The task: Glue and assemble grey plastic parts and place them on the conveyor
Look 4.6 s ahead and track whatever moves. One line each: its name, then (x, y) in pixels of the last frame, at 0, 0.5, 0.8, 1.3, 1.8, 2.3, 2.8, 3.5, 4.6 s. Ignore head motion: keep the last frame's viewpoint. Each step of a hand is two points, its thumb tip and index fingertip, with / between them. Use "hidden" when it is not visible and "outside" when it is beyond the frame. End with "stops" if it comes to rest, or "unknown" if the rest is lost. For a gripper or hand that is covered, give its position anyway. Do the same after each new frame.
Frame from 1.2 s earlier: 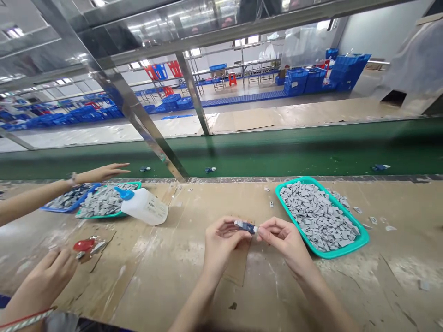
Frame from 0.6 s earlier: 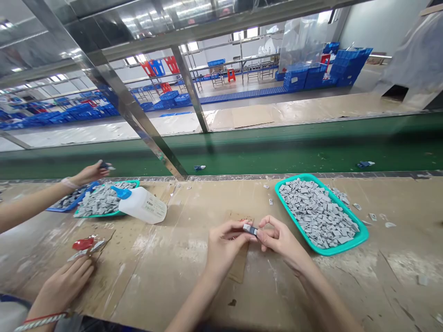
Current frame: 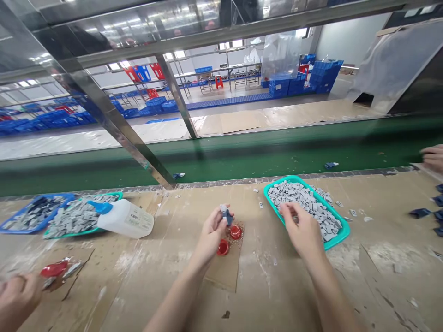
dark blue and grey plastic assembly: (226, 215) (228, 186) (229, 176) (227, 170) (212, 171) (196, 173) stops
dark blue and grey plastic assembly: (332, 165) (332, 165) (332, 165) (332, 165) (332, 165) (332, 165) (332, 165) (259, 163) (235, 227)
small grey plastic piece: hidden hidden hidden (253, 217) (236, 230) (237, 231) (239, 228) (259, 212) (247, 231)
left hand: (229, 218)/(229, 205) (225, 189)/(227, 181) (226, 179)/(231, 171) (228, 175)/(231, 163) (228, 173)/(229, 163) (230, 172)/(230, 165) (232, 173)/(231, 166) (256, 169)/(256, 166) (243, 232)/(241, 223)
right hand: (279, 209)/(277, 213) (281, 208)/(284, 213) (283, 210)/(284, 215) (257, 218)/(257, 219) (236, 230)/(238, 233) (237, 231)/(239, 234) (240, 228)/(242, 232) (261, 213)/(260, 216) (248, 230)/(250, 231)

